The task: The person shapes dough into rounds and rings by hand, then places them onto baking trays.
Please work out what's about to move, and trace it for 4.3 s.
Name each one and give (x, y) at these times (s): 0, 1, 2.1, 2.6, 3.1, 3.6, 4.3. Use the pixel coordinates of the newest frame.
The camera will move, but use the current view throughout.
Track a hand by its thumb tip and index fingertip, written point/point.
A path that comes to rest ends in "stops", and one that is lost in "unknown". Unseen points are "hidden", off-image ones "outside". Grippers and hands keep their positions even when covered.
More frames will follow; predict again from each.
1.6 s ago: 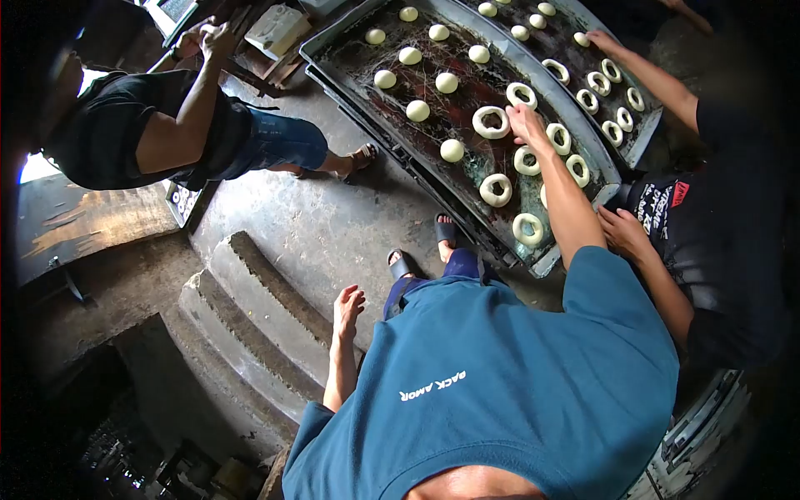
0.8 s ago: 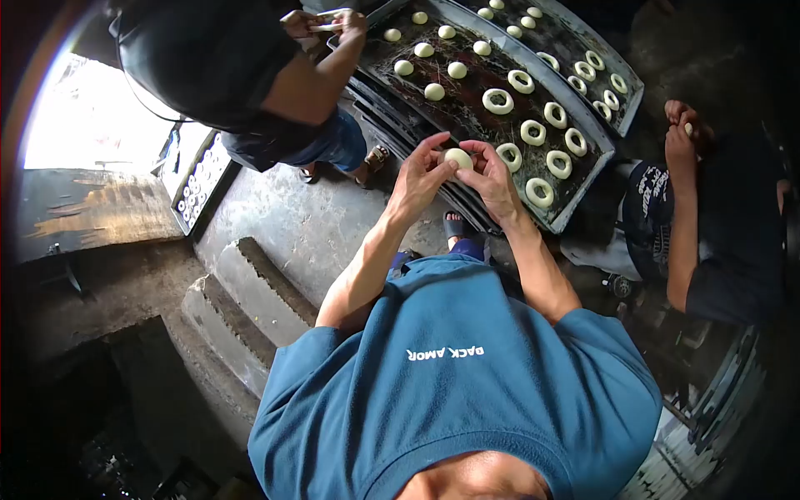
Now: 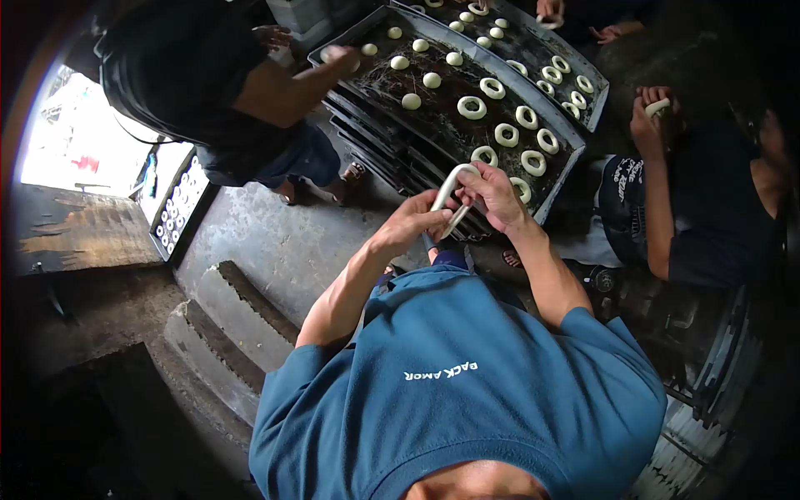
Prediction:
dough piece: (455, 197) (452, 132) stops
dough piece: (411, 101) (411, 101) (428, 179) (396, 197) (423, 100) (413, 102) (413, 102)
dough piece: (431, 80) (431, 80) (431, 80) (431, 80) (431, 80) (431, 78) (475, 162)
left hand: (438, 200)/(441, 201) (365, 281)/(360, 280) (415, 184)/(409, 150) (375, 193)/(384, 196) (373, 206)/(370, 201) (362, 303)/(359, 302) (478, 154)/(472, 138)
right hand: (455, 181)/(455, 187) (457, 102)/(458, 102) (432, 180)/(435, 167) (393, 175)/(390, 184) (419, 95)/(428, 103) (435, 70)/(441, 73) (488, 152)/(484, 146)

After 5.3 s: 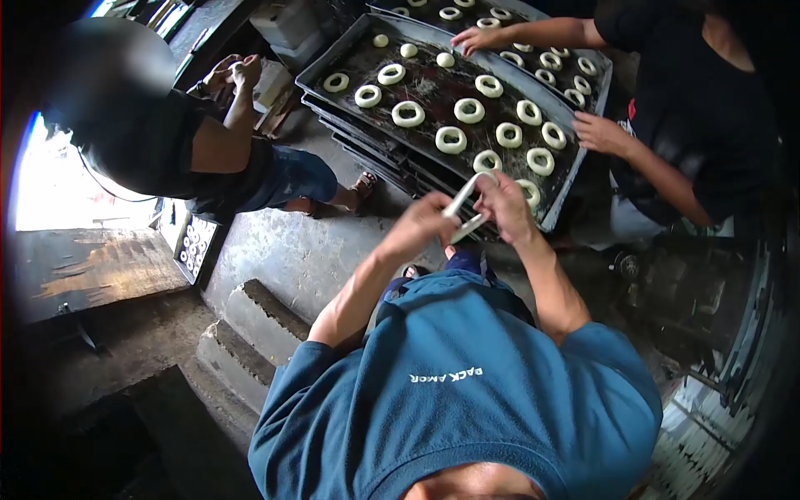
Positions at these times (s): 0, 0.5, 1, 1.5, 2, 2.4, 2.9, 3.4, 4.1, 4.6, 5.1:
dough piece: (465, 206) (429, 78) stops
dough piece: (409, 50) (409, 50) (409, 50) (412, 51) (461, 171) (441, 184) (452, 167) (452, 64) (454, 57) stops
left hand: (451, 211)/(454, 206) (401, 151)/(396, 143) (369, 291)/(361, 291) (381, 241)/(376, 238) (456, 175)/(449, 152) (439, 196)/(434, 153) (436, 161)/(444, 166) (394, 190)/(391, 187) (399, 292)/(395, 290) (370, 260)/(368, 256) (408, 264)/(406, 266)
right hand: (471, 185)/(469, 196) (426, 71)/(436, 81) (435, 53)/(442, 66) (411, 51)/(419, 50) (460, 177)/(466, 161) (466, 186)/(462, 169) (456, 152)/(454, 159) (447, 67)/(455, 69) (420, 31)/(421, 38) (499, 157)/(496, 154) (562, 202)/(560, 200)

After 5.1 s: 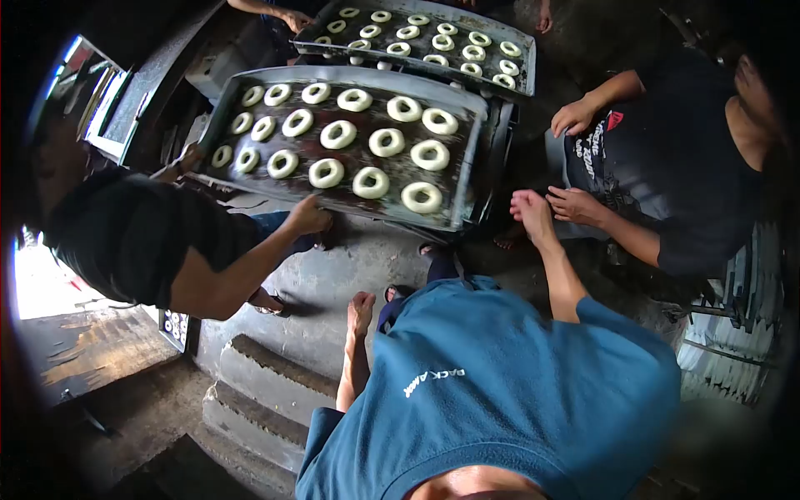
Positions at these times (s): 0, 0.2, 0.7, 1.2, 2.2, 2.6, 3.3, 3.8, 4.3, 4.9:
dough piece: hidden (463, 147) (459, 147) (444, 194) (381, 266) (453, 169) (470, 161) stops
dough piece: hidden (431, 141) (431, 141) (431, 141) (431, 141) (431, 141) (431, 141) (409, 211) (369, 242) (412, 218)
left hand: (372, 296)/(371, 297) (374, 308)/(375, 314) (396, 283)/(396, 290) (439, 204)/(428, 189) (375, 271)/(384, 269) (403, 234)/(401, 226) (384, 309)/(378, 306) (401, 212)/(392, 202) (366, 269)/(344, 228) (377, 252)/(380, 237)
right hand: (513, 197)/(511, 195) (480, 177)/(478, 178) (455, 149)/(462, 148) (446, 203)/(437, 192) (396, 255)/(398, 260) (451, 170)/(457, 176) (451, 132)/(455, 131) (415, 201)/(408, 188) (379, 244)/(375, 235) (416, 206)/(424, 209)

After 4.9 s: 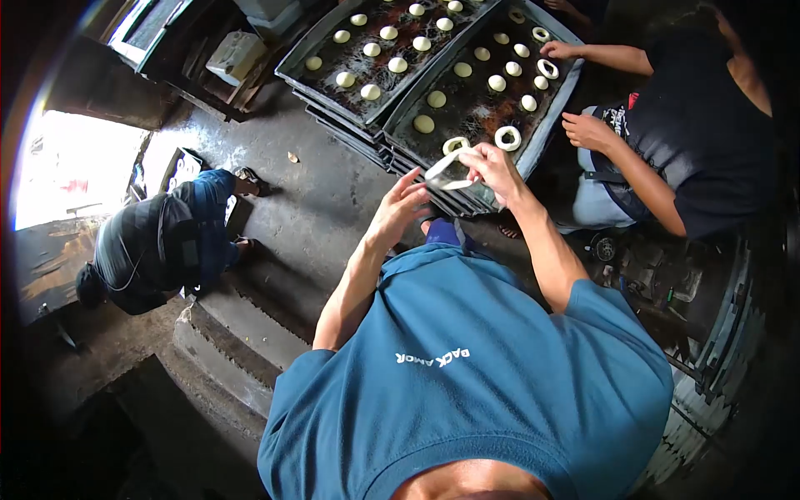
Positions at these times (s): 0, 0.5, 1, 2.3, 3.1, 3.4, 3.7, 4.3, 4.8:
dough piece: (451, 169) (476, 115) stops
dough piece: (424, 124) (424, 124) (424, 124) (446, 135) (425, 174) (424, 185) (439, 149) (426, 129) (426, 129)
dough piece: (436, 99) (436, 99) (436, 99) (436, 99) (436, 99) (436, 99) (436, 99) (436, 99) (411, 129)
left hand: (415, 189)/(418, 177) (419, 144)/(414, 141) (451, 132)/(452, 118) (450, 123)/(441, 118) (412, 173)/(416, 163) (421, 184)/(425, 195) (400, 158)/(407, 156) (339, 253)/(338, 252) (400, 139)/(392, 130)
right hand: (463, 156)/(469, 162) (491, 100)/(488, 106) (464, 134)/(468, 131) (466, 138)/(468, 129) (436, 150)/(435, 140) (434, 164)/(433, 149) (437, 141)/(441, 143) (444, 106)/(448, 107) (416, 121)/(419, 112)

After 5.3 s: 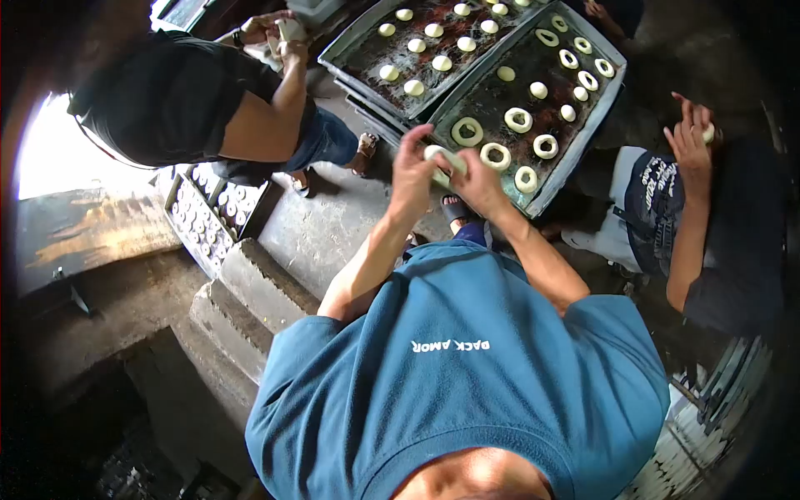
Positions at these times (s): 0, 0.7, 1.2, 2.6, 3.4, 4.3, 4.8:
dough piece: (444, 161) (491, 108) (496, 96) stops
dough piece: (505, 74) (505, 74) (505, 74) (436, 161) (516, 71) stops
dough piece: (568, 112) (568, 112) (568, 112) (568, 112) (568, 112) (498, 139) (455, 169)
left hand: (444, 169)/(440, 137) (431, 172)/(430, 166) (380, 239)/(378, 240) (435, 154)/(442, 150) (416, 178)/(412, 175) (480, 131)/(476, 123) (463, 176)/(463, 141)
right hand: (459, 170)/(463, 153) (487, 107)/(493, 112) (517, 75)/(518, 84) (460, 166)/(456, 160) (527, 54)/(522, 65) (516, 115)/(512, 117) (472, 152)/(471, 133)

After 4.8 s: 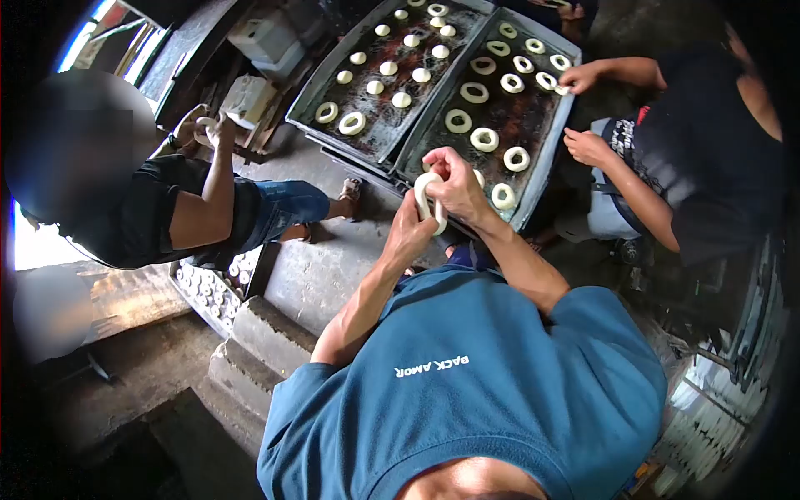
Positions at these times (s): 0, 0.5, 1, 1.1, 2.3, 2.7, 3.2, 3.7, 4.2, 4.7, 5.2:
dough piece: (430, 201) (421, 197) (513, 156) (526, 141) (536, 176) stops
metal baking tray: (498, 112) (498, 112) (498, 112) (498, 112) (497, 121) (454, 186) (359, 378) (283, 414) (224, 367) (215, 252) (232, 235)
left hand: (429, 211)/(423, 177) (416, 196)/(418, 190) (445, 194)/(441, 183) (435, 200)/(432, 193) (451, 204)/(450, 205) (384, 297)/(381, 287) (350, 467)/(355, 466) (355, 495)/(357, 494) (270, 454)/(276, 446) (225, 324)/(227, 325) (246, 267)/(250, 271)
right hand: (431, 187)/(427, 168) (436, 200)/(435, 205) (513, 140)/(519, 146) (525, 120)/(530, 131) (566, 114)/(565, 114) (542, 186)/(539, 183) (436, 359)/(437, 358) (299, 384)/(301, 385) (231, 336)/(232, 336) (222, 220)/(222, 220) (239, 204)/(238, 204)

